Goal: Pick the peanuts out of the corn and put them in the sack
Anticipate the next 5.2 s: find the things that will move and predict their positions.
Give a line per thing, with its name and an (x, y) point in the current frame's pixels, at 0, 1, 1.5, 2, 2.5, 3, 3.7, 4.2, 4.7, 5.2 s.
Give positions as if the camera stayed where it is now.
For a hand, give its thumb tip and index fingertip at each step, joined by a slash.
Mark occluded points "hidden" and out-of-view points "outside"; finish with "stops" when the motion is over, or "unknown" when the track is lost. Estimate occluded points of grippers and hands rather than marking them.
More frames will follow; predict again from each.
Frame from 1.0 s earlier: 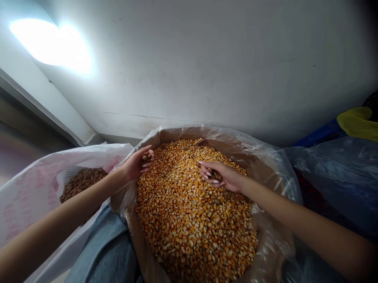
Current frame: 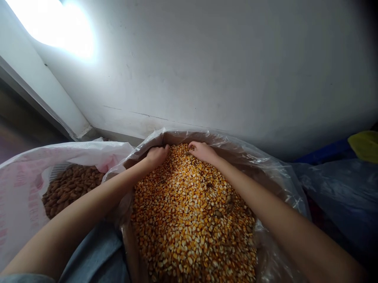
left hand: (165, 152)/(166, 148) (165, 147)/(163, 154) (165, 160)/(164, 158) unknown
right hand: (190, 151)/(189, 149) (197, 147)/(198, 153) (189, 155)/(191, 155) (71, 180)/(75, 166) (181, 153)/(177, 152) (188, 171)/(183, 167) (206, 156)/(199, 152) (209, 151)/(205, 152) (205, 150)/(203, 152) (223, 163)/(223, 162)

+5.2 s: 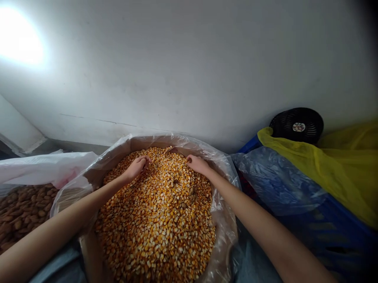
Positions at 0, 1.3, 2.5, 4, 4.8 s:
handful of peanuts: hidden hidden hidden (177, 170) (148, 180)
left hand: (147, 161)/(151, 162) (172, 157)/(170, 157) (198, 192)/(193, 189) (184, 166)/(179, 170) (155, 172)/(160, 172)
right hand: (187, 162)/(188, 160) (182, 174)/(181, 171) (201, 176)/(199, 178) (194, 200)/(201, 196) (197, 182)/(191, 179)

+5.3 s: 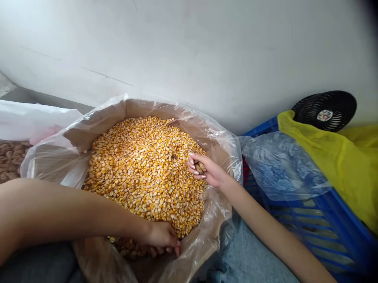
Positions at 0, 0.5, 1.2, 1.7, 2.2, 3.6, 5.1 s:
handful of peanuts: (153, 163) (159, 173) hidden hidden hidden hidden (151, 146)
handful of peanuts: (200, 167) (212, 167) (202, 165) (202, 164) (204, 165) hidden hidden
left hand: (180, 252)/(177, 263) (173, 170)/(168, 173) (170, 239)/(168, 248) (174, 210)/(169, 217) (169, 173)/(165, 174) (164, 160)/(161, 158) (156, 138)/(156, 139)
right hand: (191, 154)/(193, 163) (202, 153)/(205, 161) (193, 153)/(194, 160) (195, 153)/(196, 158) (196, 151)/(196, 157) (185, 158)/(179, 157) (173, 143)/(172, 144)

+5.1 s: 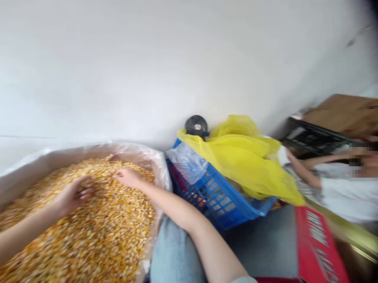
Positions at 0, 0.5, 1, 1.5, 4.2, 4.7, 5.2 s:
handful of peanuts: (86, 189) (79, 184) (44, 180) hidden hidden hidden hidden
handful of peanuts: hidden hidden (125, 176) (127, 173) (129, 208) (108, 227) hidden
left hand: (92, 179)/(91, 180) (83, 171)/(84, 174) (57, 164)/(61, 163) (75, 205)/(76, 204) unknown
right hand: (113, 178)/(114, 178) (115, 180)/(116, 175) (118, 169)/(120, 172) (124, 165)/(124, 169) (116, 200)/(112, 205) (90, 216)/(89, 223) unknown

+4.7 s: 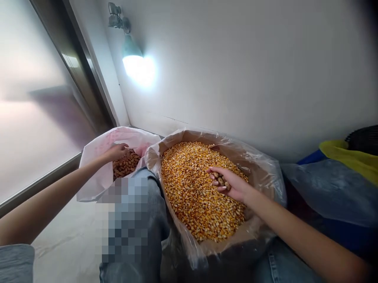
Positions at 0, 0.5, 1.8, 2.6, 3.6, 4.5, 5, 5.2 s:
left hand: (132, 149)/(130, 148) (130, 126)/(133, 126) (197, 159)/(203, 162) (203, 167)/(199, 171) (198, 182)/(197, 181) (205, 165)/(199, 167) (193, 155)/(192, 158) (195, 158)/(197, 158)
right hand: (212, 168)/(211, 172) (143, 130)/(145, 134) (232, 171)/(229, 172) (228, 173)/(228, 175) (226, 180)/(220, 176) (206, 182)/(198, 187) (221, 167)/(219, 171) (226, 170)/(223, 172)

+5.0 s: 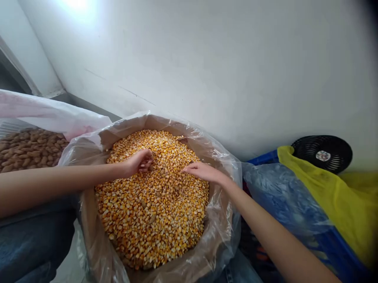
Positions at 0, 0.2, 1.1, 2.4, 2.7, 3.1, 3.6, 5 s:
handful of peanuts: (145, 163) (146, 163) (150, 154) hidden (158, 161) hidden hidden hidden
left hand: (152, 154)/(150, 159) (154, 158)/(157, 158) (155, 146)/(156, 154) (167, 180)/(164, 178) (164, 158)/(165, 164) (166, 189)/(161, 188) (171, 181)/(164, 182) (150, 205)/(148, 205)
right hand: (185, 170)/(181, 173) (190, 172)/(186, 173) (179, 191)/(180, 190) (170, 203)/(168, 198) (173, 193)/(171, 195) (176, 206)/(174, 207) (165, 179)/(166, 179) (174, 182)/(165, 190)

